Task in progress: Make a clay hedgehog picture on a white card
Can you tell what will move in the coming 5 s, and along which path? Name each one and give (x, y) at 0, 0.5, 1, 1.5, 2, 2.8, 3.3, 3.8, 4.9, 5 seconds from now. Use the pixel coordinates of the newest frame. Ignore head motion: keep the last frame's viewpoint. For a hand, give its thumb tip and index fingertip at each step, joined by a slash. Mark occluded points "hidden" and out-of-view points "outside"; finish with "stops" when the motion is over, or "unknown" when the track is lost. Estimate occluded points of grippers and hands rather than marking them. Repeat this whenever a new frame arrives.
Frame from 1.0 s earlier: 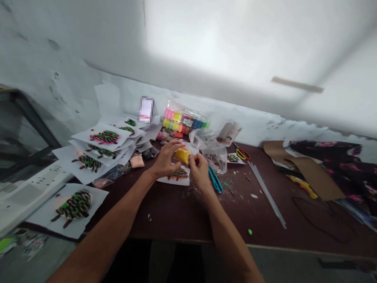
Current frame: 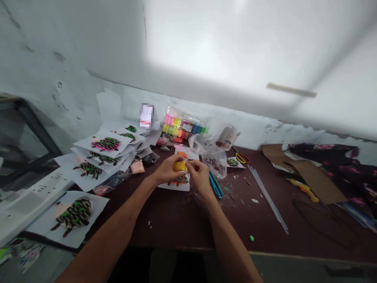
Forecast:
yellow clay packet: (180, 166) (180, 168) (182, 165) (166, 151) (168, 151) (166, 158) stops
left hand: (185, 172)/(185, 162) (186, 164)/(181, 165) (184, 169)/(184, 164) (169, 155)/(166, 149) (169, 153)/(167, 150) (163, 158)/(163, 158) (163, 158)/(165, 155) (165, 157)/(168, 157) (167, 155)/(170, 153) (167, 155)/(170, 153)
right hand: (186, 163)/(185, 166) (185, 164)/(185, 169) (190, 161)/(189, 168) (188, 163)/(186, 167) (188, 164)/(186, 168) (180, 152)/(177, 152) (179, 147)/(179, 149) (180, 143)/(178, 145) (178, 145)/(179, 146) (177, 157)/(179, 156)

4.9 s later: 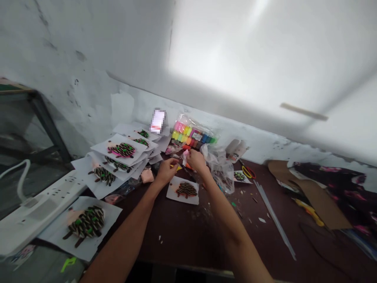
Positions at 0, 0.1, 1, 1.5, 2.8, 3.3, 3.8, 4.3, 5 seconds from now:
pink clay packet: (186, 156) (185, 155) (180, 154) (180, 171) (190, 168) (190, 171) stops
left hand: (177, 165)/(180, 163) (177, 165)/(180, 163) (173, 163)/(175, 158) (179, 167)/(178, 168) (174, 161)/(174, 152) (193, 169)/(190, 170) (188, 176)/(188, 169) stops
right hand: (188, 155)/(188, 155) (186, 167)/(187, 166) (178, 157)/(177, 156) (177, 154)/(172, 148) (194, 170)/(194, 174) (193, 171)/(193, 173) (200, 172)/(198, 175) (197, 174)/(201, 174) (194, 175)/(192, 172)

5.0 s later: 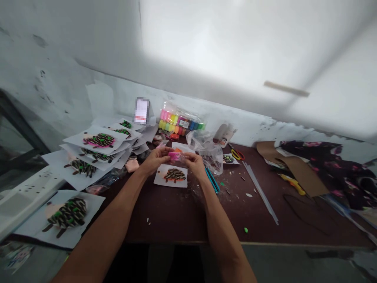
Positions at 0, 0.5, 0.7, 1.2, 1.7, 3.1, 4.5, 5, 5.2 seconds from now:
pink clay packet: (175, 156) (175, 159) (174, 159) (174, 158) (174, 157) (173, 161) (167, 166) (164, 165) (163, 166)
left hand: (175, 157)/(175, 151) (175, 156)/(170, 154) (174, 157)/(173, 154) (176, 154)/(173, 156) (173, 157)/(171, 155) (180, 158)/(178, 157) (180, 155)/(174, 165) (176, 155)/(175, 157) (177, 158)/(176, 154)
right hand: (181, 159)/(179, 156) (177, 161)/(179, 159) (177, 160)/(177, 158) (175, 159)/(175, 156) (176, 159)/(177, 159) (176, 161)/(175, 161) (176, 156)/(176, 158) (179, 156)/(176, 148) (181, 155)/(178, 153)

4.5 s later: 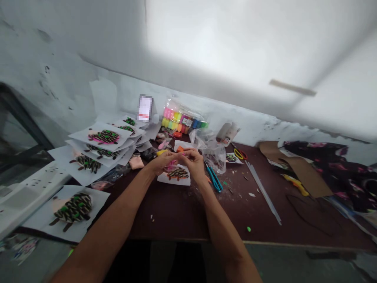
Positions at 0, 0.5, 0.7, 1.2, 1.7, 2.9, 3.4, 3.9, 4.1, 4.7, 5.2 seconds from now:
left hand: (185, 153)/(178, 163) (181, 153)/(179, 155) (181, 156)/(180, 152) (181, 155)/(179, 152) (183, 155)/(179, 159) (180, 158)/(183, 156) (179, 160)/(184, 157) (178, 159)/(184, 157) (180, 163)/(186, 161) stops
right hand: (180, 154)/(180, 156) (183, 154)/(180, 146) (185, 153)/(181, 151) (182, 155)/(180, 155) (177, 156)/(180, 158) (182, 155)/(183, 154) stops

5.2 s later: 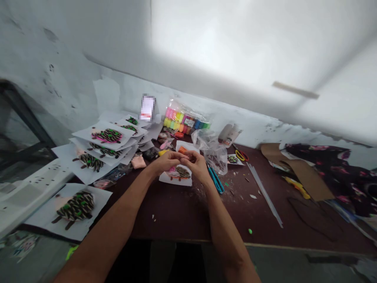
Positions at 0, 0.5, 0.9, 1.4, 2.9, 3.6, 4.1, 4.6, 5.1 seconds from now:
pink clay packet: (172, 169) (171, 169) (171, 167) (167, 163) (168, 163) (167, 163) (166, 163) (166, 163) (177, 163)
left hand: (180, 164)/(187, 161) (179, 163)/(186, 161) (179, 162)/(186, 159) (177, 154)/(179, 151) (173, 154)/(176, 154) (173, 156)/(175, 155) (173, 156)/(175, 155) (173, 155)/(175, 155) (179, 160)/(186, 157)
right hand: (181, 159)/(183, 155) (183, 157)/(187, 155) (184, 157)/(189, 158) (188, 155)/(186, 154) (180, 166)/(178, 167) (180, 166)/(177, 167) (184, 169)/(178, 167) (184, 169)/(177, 168) (183, 162)/(180, 164)

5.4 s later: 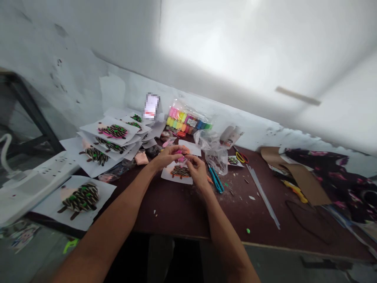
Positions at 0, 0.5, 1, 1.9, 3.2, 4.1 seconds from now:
left hand: (183, 156)/(187, 152) (188, 156)/(183, 156) (186, 158)/(184, 153) (189, 160)/(183, 162) (190, 157)/(185, 158) (186, 156)/(185, 154)
right hand: (187, 161)/(183, 157) (193, 160)/(192, 161) (189, 159)/(188, 159) (185, 162)/(184, 158) (187, 160)/(185, 161) (189, 158)/(186, 161)

